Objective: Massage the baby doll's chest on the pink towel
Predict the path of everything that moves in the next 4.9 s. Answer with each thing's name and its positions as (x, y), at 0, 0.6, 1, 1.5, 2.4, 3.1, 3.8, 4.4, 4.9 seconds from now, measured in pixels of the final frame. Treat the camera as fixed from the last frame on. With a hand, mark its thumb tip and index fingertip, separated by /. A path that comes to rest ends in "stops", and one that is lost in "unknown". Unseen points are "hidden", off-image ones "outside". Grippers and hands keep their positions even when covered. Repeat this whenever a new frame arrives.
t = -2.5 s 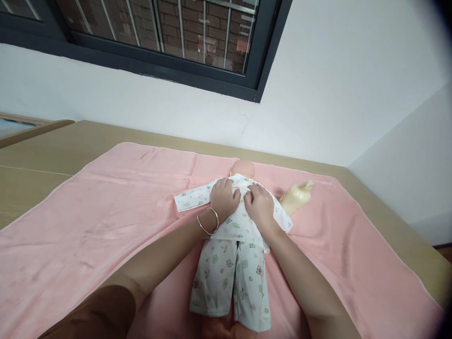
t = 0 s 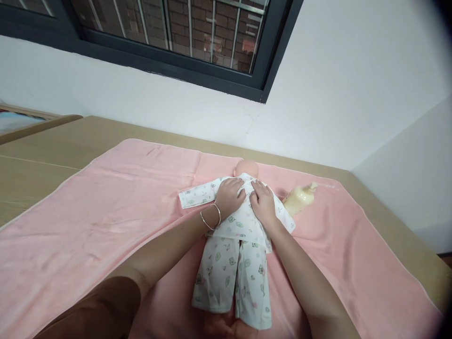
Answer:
left hand: (242, 189)/(246, 183) (241, 189)/(242, 190) (241, 189)/(242, 186) (240, 189)/(241, 179) (241, 189)/(242, 178) (239, 185)/(238, 172) (239, 184)/(238, 173) (294, 179)/(306, 188) (290, 180)/(306, 186)
right hand: (254, 193)/(250, 182) (256, 193)/(252, 190) (256, 193)/(251, 188) (254, 192)/(251, 182) (252, 191)/(252, 180) (248, 191)/(250, 178) (242, 196)/(247, 181) (315, 192)/(312, 182) (307, 194)/(302, 194)

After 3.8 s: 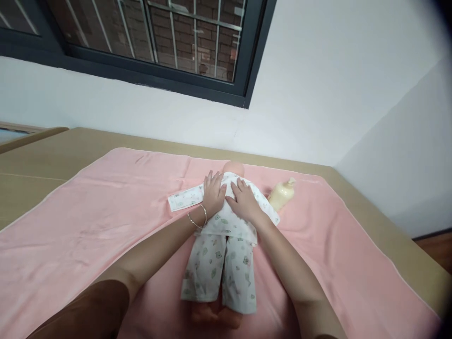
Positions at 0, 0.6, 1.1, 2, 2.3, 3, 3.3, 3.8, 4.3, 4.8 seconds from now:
left hand: (224, 184)/(224, 175) (272, 177)/(284, 184) (269, 177)/(284, 182) (227, 182)/(241, 185) (222, 180)/(238, 182) (240, 193)/(265, 187) (222, 182)/(262, 180) unknown
right hand: (228, 196)/(232, 181) (290, 187)/(289, 178) (285, 189)/(282, 190) (272, 186)/(278, 191) (264, 183)/(284, 171) (209, 251)/(216, 194) (220, 223)/(234, 176) (194, 284)/(207, 223) (201, 228)/(206, 184) (219, 207)/(221, 174)

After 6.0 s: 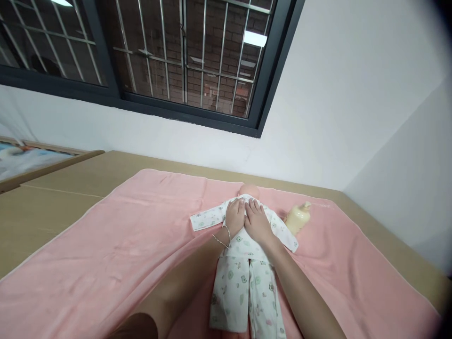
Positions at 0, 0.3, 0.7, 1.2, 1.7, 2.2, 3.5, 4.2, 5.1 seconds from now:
left hand: (241, 201)/(247, 200) (242, 202)/(247, 202) (244, 204)/(247, 202) (253, 212)/(254, 202) (246, 206)/(245, 198) stops
right hand: (245, 215)/(246, 203) (248, 213)/(252, 203) (245, 214)/(242, 204) (252, 209)/(251, 201) (248, 209)/(256, 199) (249, 209)/(253, 201) (252, 210)/(253, 209) (253, 210)/(252, 208) (254, 209)/(255, 201)

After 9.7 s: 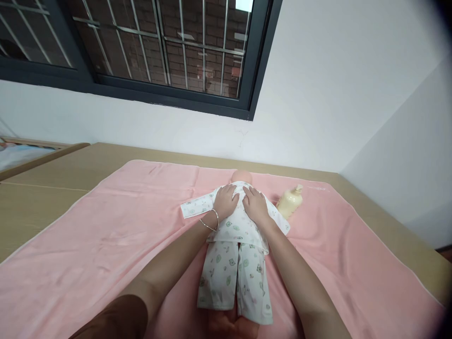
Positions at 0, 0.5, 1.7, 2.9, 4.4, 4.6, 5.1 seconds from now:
baby doll in white patterned pajamas: (237, 233) (238, 233) (237, 234) (237, 233) (242, 241) stops
left hand: (237, 194)/(238, 188) (236, 194)/(237, 189) (237, 194)/(237, 188) (233, 190)/(236, 187) (277, 179)/(295, 184) (274, 189)/(286, 193) (244, 178)/(272, 184)
right hand: (247, 197)/(243, 188) (247, 197)/(244, 189) (248, 197)/(246, 188) (241, 196)/(243, 184) (289, 186)/(294, 180) (283, 187)/(294, 181) (240, 208)/(242, 182)

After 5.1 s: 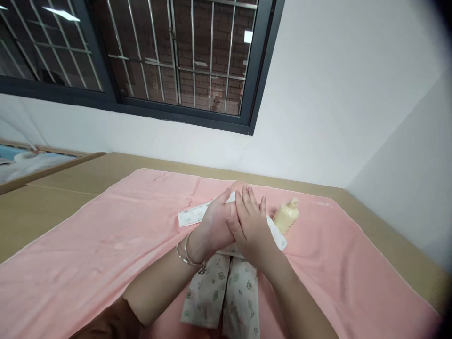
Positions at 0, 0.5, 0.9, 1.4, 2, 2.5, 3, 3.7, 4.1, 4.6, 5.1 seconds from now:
baby doll in white patterned pajamas: (227, 253) (227, 253) (227, 253) (227, 253) (227, 253) (231, 247) stops
left hand: (234, 188)/(260, 194) (244, 198)/(260, 194) (228, 188)/(245, 185) (239, 187)/(256, 190) (244, 192)/(269, 192) (234, 197)/(237, 196) (233, 201)/(236, 199) (230, 199)/(236, 200) (230, 199)/(235, 198) (232, 203)/(236, 199) (234, 204)/(235, 197)
right hand: (227, 217)/(232, 192) (222, 222)/(232, 188) (195, 259)/(211, 204) (215, 234)/(230, 192) (237, 216)/(245, 185) (230, 213)/(228, 200) (238, 209)/(245, 200) (236, 210)/(246, 201) (237, 208)/(241, 197) stops

